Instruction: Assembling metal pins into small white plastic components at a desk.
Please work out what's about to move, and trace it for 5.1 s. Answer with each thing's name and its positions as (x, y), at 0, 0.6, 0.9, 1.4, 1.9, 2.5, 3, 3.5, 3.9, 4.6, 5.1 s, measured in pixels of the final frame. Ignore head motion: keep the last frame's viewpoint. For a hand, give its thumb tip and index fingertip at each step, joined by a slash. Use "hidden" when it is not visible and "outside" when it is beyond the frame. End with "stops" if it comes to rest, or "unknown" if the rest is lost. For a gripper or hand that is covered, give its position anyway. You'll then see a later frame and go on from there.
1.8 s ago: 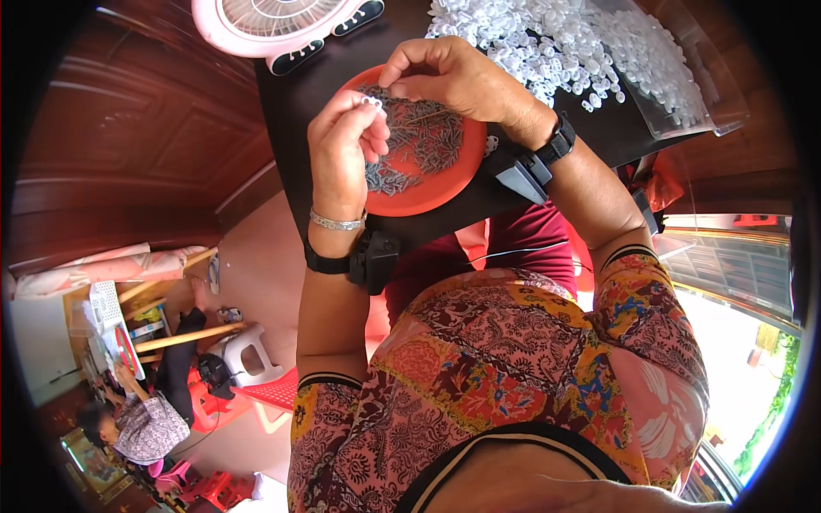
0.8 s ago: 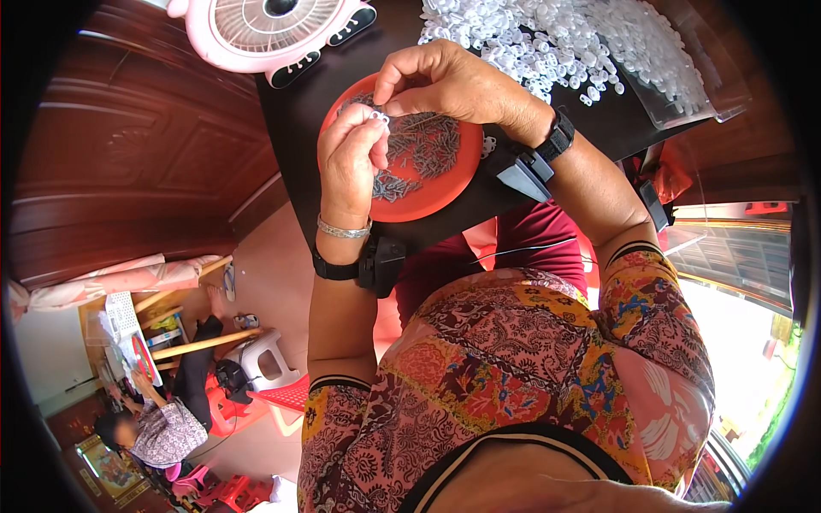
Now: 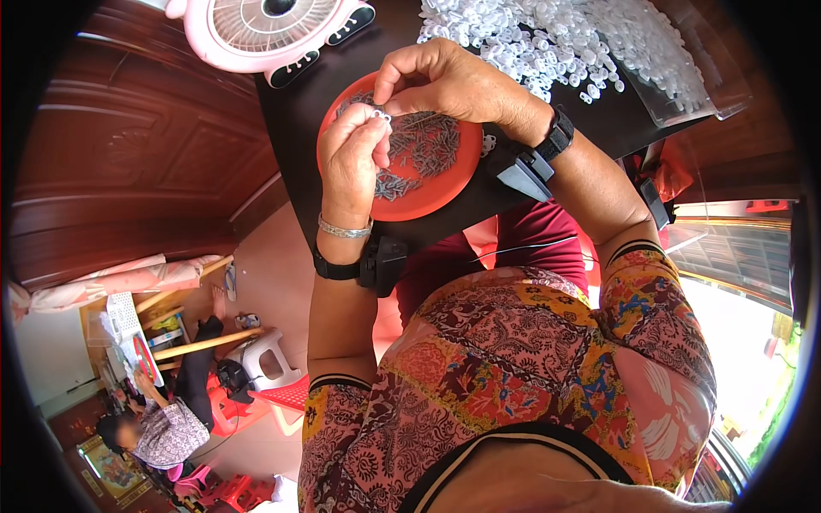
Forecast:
white plastic oval cap piece: hidden hidden hidden hidden hidden hidden (419, 64) (396, 86) (386, 100) (388, 93) (383, 101)
left hand: (381, 118)/(389, 134) (378, 115)/(387, 127) (380, 116)/(388, 128) (374, 111)/(384, 125) (371, 108)/(380, 124) (380, 114)/(386, 128) (381, 113)/(388, 123) (383, 115)/(391, 123) (378, 109)/(394, 116) (384, 112)/(392, 125) (382, 113)/(392, 124)
right hand: (389, 111)/(379, 106) (391, 83)/(385, 89) (386, 108)/(385, 107) (409, 53)/(411, 58) (512, 73)/(513, 65) (479, 56)/(476, 47) (426, 66)/(419, 63) (404, 83)/(385, 79) (399, 96)/(393, 93) (399, 89)/(391, 87) (396, 99)/(385, 92)

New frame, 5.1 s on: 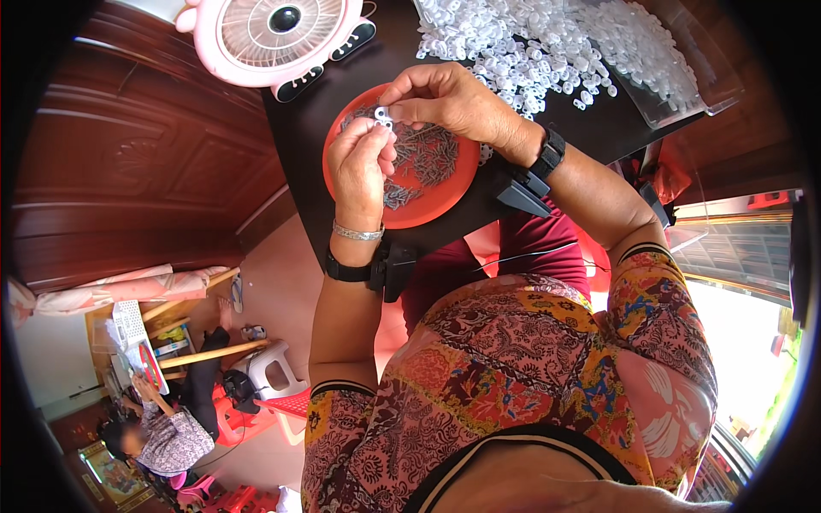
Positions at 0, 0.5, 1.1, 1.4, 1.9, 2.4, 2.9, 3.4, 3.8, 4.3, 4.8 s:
white plastic two-hole base piece: (385, 123) (381, 120) (385, 125) (388, 125) (387, 127) (387, 128) (388, 129) (390, 130) (406, 82) hidden hidden
white plastic oval cap piece: (382, 114) (381, 117) (385, 124) (388, 124) (387, 124) (387, 126) (388, 127) (390, 129) (406, 82) hidden hidden
left hand: (382, 125)/(392, 137) (374, 127)/(388, 127) (371, 122)/(389, 131) (371, 120)/(388, 132) (369, 124)/(388, 131) (371, 127)/(388, 139) (372, 126)/(384, 146) (372, 131)/(386, 148) (359, 129)/(379, 139) (365, 122)/(385, 135) (368, 124)/(388, 136)
right hand: (395, 112)/(384, 106) (394, 136)/(381, 117) (393, 146)/(383, 121) (390, 145)/(379, 117) (390, 147)/(379, 119) (391, 146)/(378, 122) (389, 148)/(380, 127) (390, 146)/(381, 129) (414, 106)/(405, 79) (624, 12)/outside (486, 101)/(489, 96)

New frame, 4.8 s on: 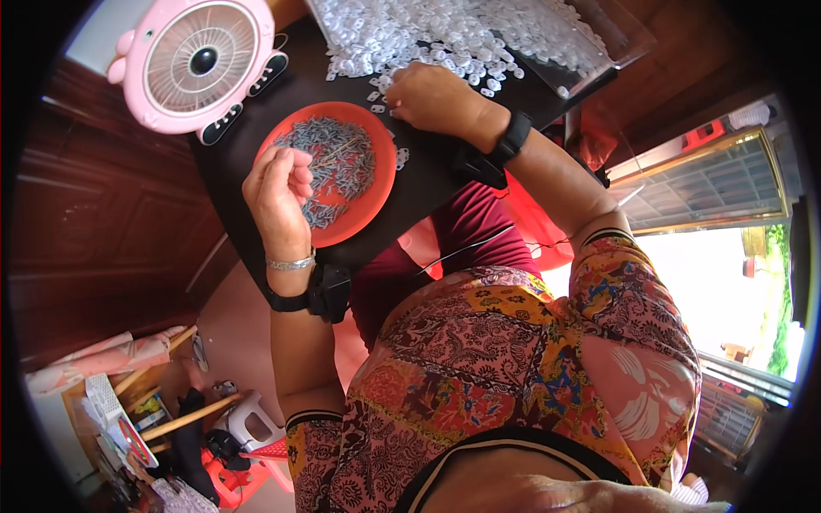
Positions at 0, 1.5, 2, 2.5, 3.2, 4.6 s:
white plastic two-hole base piece: hidden (301, 150) (279, 148) (278, 147) (301, 147) (294, 150)
left hand: (285, 150)/(306, 159) (296, 151)/(306, 158) (280, 151)/(287, 158) (279, 149)/(284, 155) (304, 149)/(308, 152) (284, 156)/(296, 155)
right hand: (397, 110)/(399, 104) (407, 94)/(404, 85) (371, 142)/(363, 131) (344, 162)/(343, 155) (314, 124)/(318, 138) (318, 155)/(318, 148)

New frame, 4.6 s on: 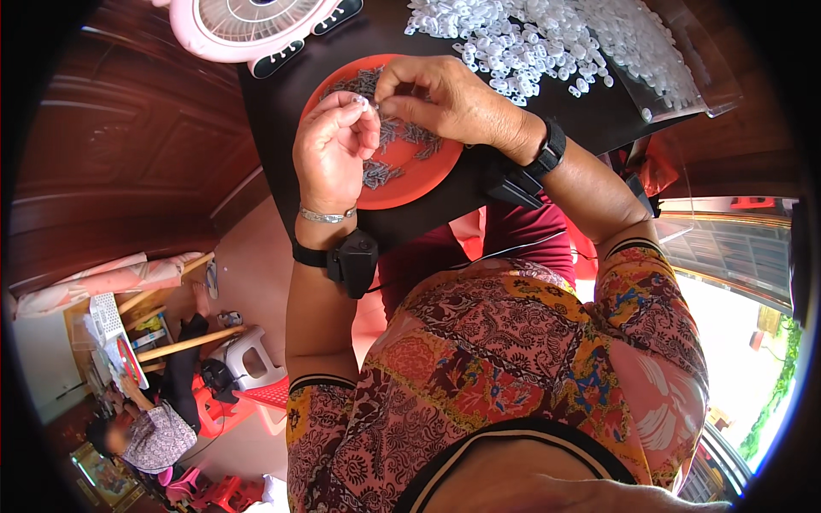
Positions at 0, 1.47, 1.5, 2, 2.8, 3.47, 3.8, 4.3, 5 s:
white plastic two-hole base piece: (361, 100) (351, 98) (351, 98) (385, 107) (373, 103) (384, 107) (385, 108) (379, 106) (369, 104)
left hand: (348, 104)/(362, 106) (341, 98)/(356, 101) (341, 99)/(356, 101) (378, 107)/(384, 110) (370, 105)/(381, 110) (383, 107)/(387, 117) (383, 106)/(387, 117) (384, 111)/(389, 119) (363, 103)/(369, 115)
right hand: (386, 111)/(388, 103) (388, 122)/(390, 112) (385, 116)/(391, 106) (389, 84)/(404, 91) (393, 84)/(393, 88) (389, 91)/(394, 92) (392, 97)/(389, 93) (392, 107)/(394, 100) (524, 25)/(517, 21)

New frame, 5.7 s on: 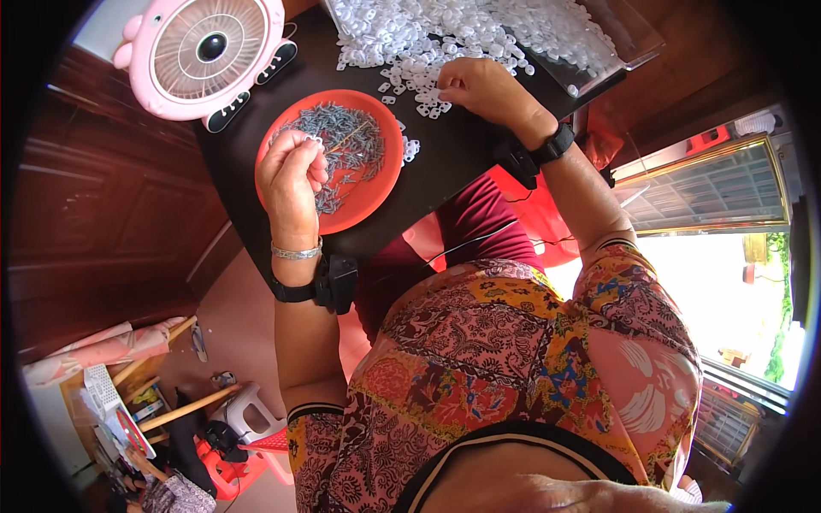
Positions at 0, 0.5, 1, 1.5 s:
white plastic oval cap piece: hidden (332, 109) (306, 128) (309, 112)
left hand: (310, 139)/(315, 150) (296, 140)/(310, 146) (284, 143)/(302, 144) (295, 141)/(308, 144)
right hand: (444, 93)/(443, 82) (339, 101)/(324, 97) (313, 126)/(294, 124) (313, 107)/(297, 107)

